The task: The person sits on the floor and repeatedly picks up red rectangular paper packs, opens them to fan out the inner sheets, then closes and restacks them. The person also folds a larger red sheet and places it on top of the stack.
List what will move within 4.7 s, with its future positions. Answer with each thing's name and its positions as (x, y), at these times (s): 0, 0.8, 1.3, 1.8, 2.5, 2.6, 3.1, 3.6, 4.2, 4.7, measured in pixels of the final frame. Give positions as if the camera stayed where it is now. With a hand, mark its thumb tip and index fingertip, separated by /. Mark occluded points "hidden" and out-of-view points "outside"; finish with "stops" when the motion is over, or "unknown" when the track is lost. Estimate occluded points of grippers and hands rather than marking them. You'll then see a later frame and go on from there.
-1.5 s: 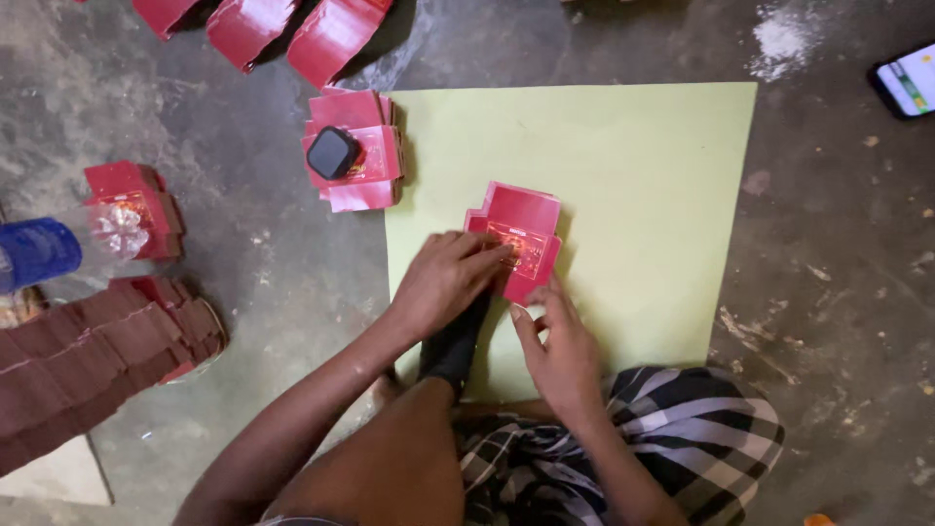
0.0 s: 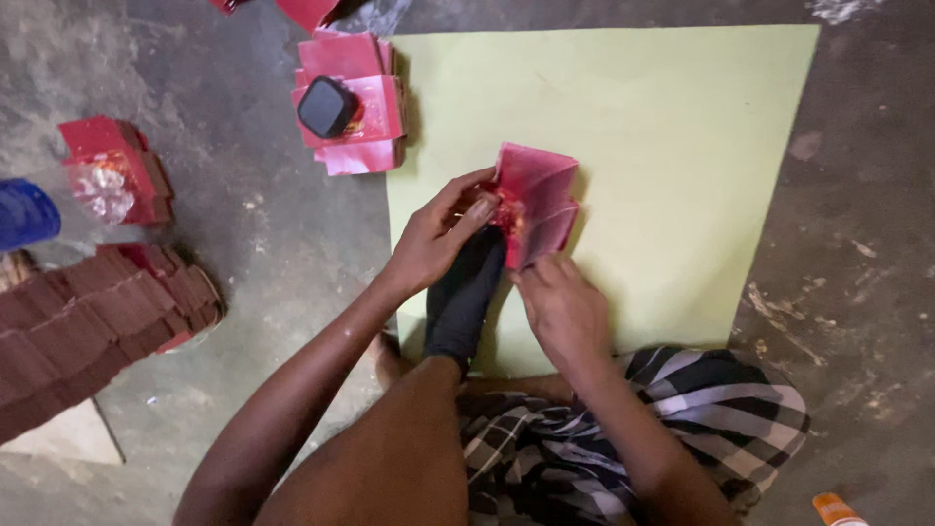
left hand: (489, 206)/(495, 177) (461, 210)/(460, 172) (468, 228)/(450, 171) (477, 216)/(479, 180) (477, 210)/(483, 175) (483, 213)/(487, 180) (483, 207)/(493, 172) (493, 198)/(492, 161) (500, 193)/(506, 156) (502, 204)/(508, 168)

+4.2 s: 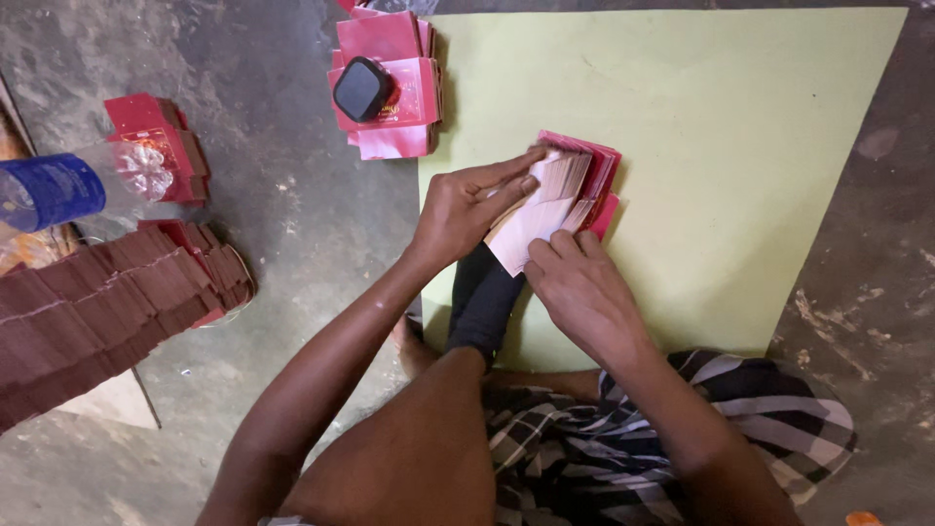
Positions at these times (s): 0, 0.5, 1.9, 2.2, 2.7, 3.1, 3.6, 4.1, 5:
left hand: (534, 180)/(542, 141) (534, 192)/(542, 153) (543, 185)/(560, 146) (557, 174)/(558, 138) (563, 171)/(563, 135) (547, 251)/(563, 239) (540, 199)/(539, 146) (519, 204)/(514, 147) (523, 190)/(526, 148)
right hand: (542, 283)/(542, 279) (542, 282)/(540, 278) (539, 282)/(539, 280) (539, 282)/(539, 280) (540, 282)/(540, 280) (569, 263)/(578, 270) (551, 275)/(555, 266) (554, 277)/(551, 269) (551, 278)/(546, 267)

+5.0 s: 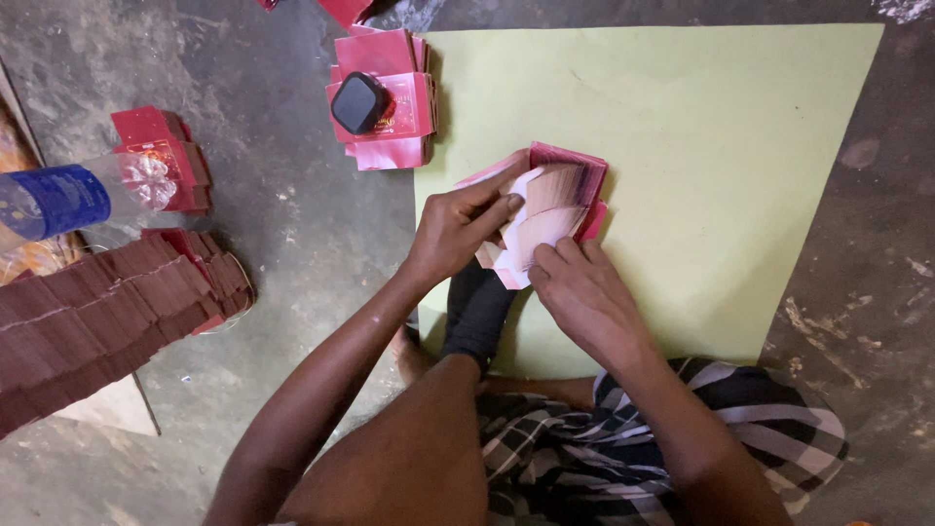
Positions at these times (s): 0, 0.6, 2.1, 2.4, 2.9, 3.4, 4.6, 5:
left hand: (517, 202)/(520, 161) (524, 193)/(529, 158) (538, 191)/(548, 156) (545, 185)/(550, 140) (553, 187)/(553, 149) (551, 250)/(580, 223) (452, 303)/(488, 264) (451, 295)/(501, 251)
right hand: (544, 288)/(540, 277) (544, 288)/(539, 279) (541, 289)/(538, 284) (538, 290)/(539, 285) (538, 289)/(538, 287) (624, 200)/(589, 193) (535, 321)/(543, 270) (536, 320)/(547, 265)

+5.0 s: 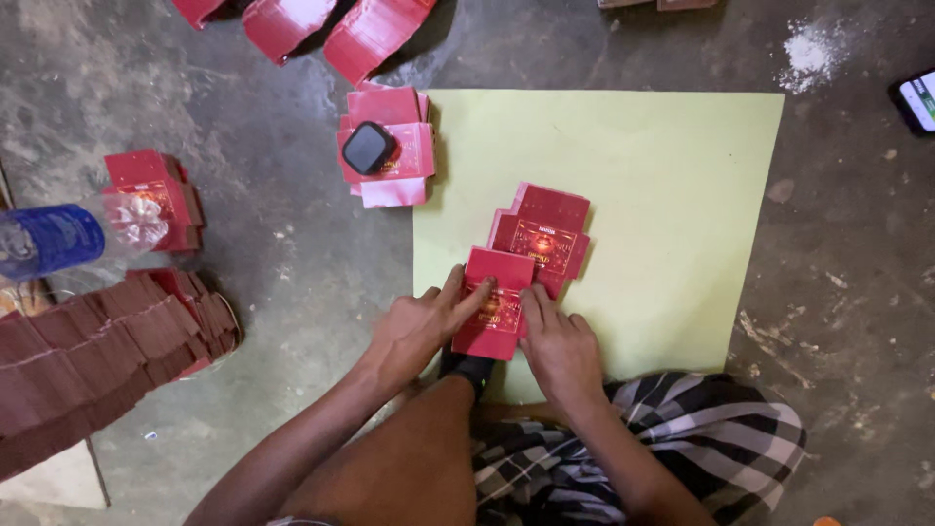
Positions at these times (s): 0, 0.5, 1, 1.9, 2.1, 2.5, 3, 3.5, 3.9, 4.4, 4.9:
thin batch of red box blanks: (492, 304) (489, 299) (461, 256) (378, 137) (386, 142) (381, 147) stops
left hand: (441, 317)/(487, 275) (458, 292)/(461, 292) (426, 251)/(433, 243) (381, 167)/(340, 112) (383, 170)/(346, 116) (468, 235)/(474, 189) (488, 251)/(517, 238) (488, 258)/(519, 239) (523, 258)/(512, 228) (513, 253)/(512, 260) (515, 290)/(533, 259)
right hand: (519, 340)/(528, 288) (524, 339)/(535, 286) (500, 269)/(495, 261) (400, 153)/(403, 154) (415, 162)/(429, 158) (564, 287)/(577, 239) (560, 285)/(568, 248) (566, 295)/(582, 254) (512, 321)/(520, 316) (562, 288)/(537, 314) (531, 299)/(533, 317)

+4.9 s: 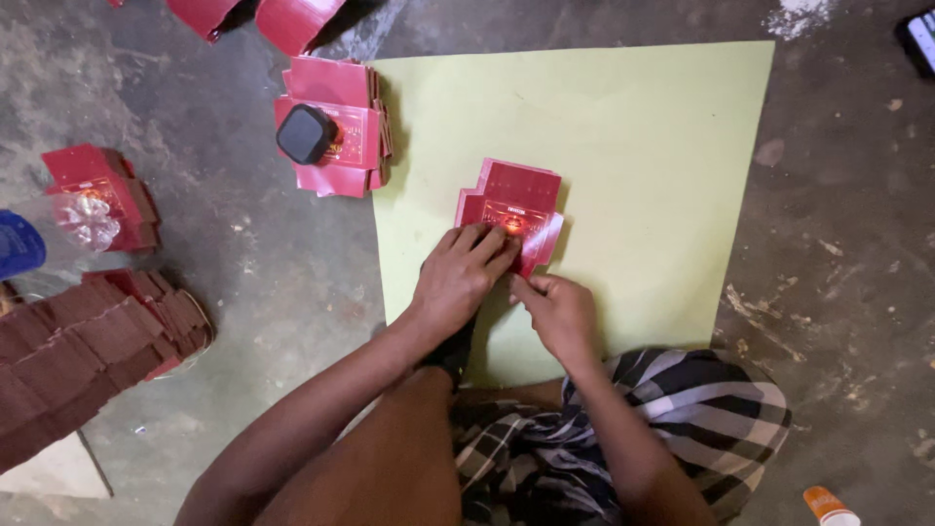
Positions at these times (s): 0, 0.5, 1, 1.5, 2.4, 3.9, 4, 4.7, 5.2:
left hand: (495, 274)/(513, 240) (476, 231)/(481, 198) (486, 248)/(462, 175) (461, 238)/(449, 188) (459, 229)/(435, 171) (460, 224)/(428, 160) (461, 225)/(428, 160) (461, 220)/(452, 170) (465, 219)/(468, 190)
right hand: (515, 282)/(518, 300) (502, 292)/(513, 285) (509, 297)/(498, 280) stops

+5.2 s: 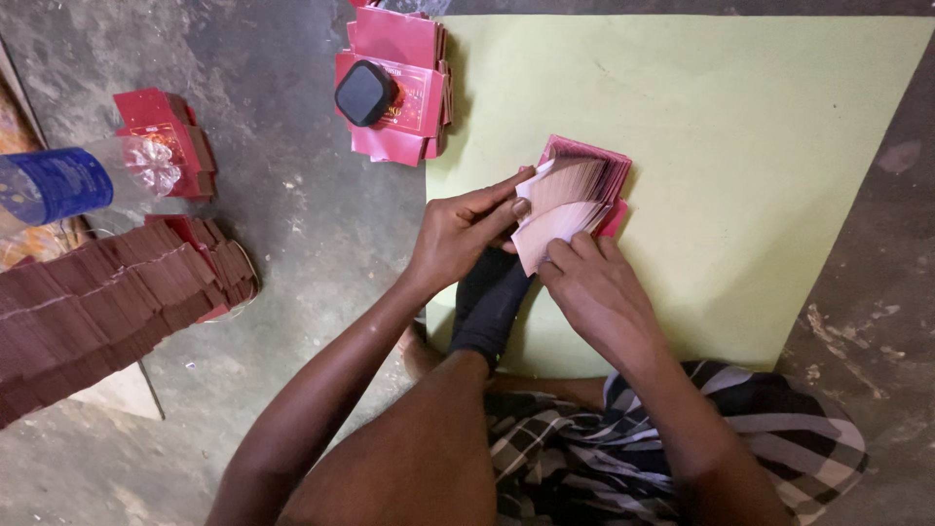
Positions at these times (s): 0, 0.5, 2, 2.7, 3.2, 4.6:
left hand: (520, 205)/(527, 172) (519, 204)/(524, 163) (534, 193)/(540, 154) (542, 195)/(551, 159) (548, 187)/(557, 146) (572, 189)/(574, 150)

